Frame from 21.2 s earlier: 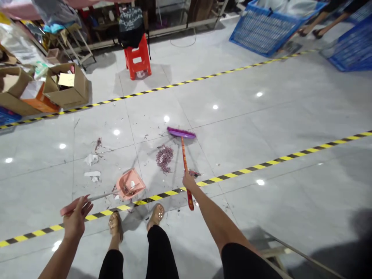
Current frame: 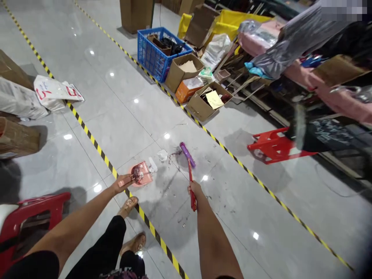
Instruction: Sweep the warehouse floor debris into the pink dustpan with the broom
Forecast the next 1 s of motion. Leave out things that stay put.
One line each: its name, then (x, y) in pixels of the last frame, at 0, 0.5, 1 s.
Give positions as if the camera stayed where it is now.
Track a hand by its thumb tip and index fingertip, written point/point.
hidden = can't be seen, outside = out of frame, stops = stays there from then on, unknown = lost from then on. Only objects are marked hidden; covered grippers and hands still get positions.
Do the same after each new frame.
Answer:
pink long-handled dustpan: hidden (140, 161) (146, 169)
purple broom with red handle: (190, 172) (163, 202) (161, 212)
right hand: (188, 181)/(186, 181) (170, 238)/(172, 228) (155, 253)/(158, 243)

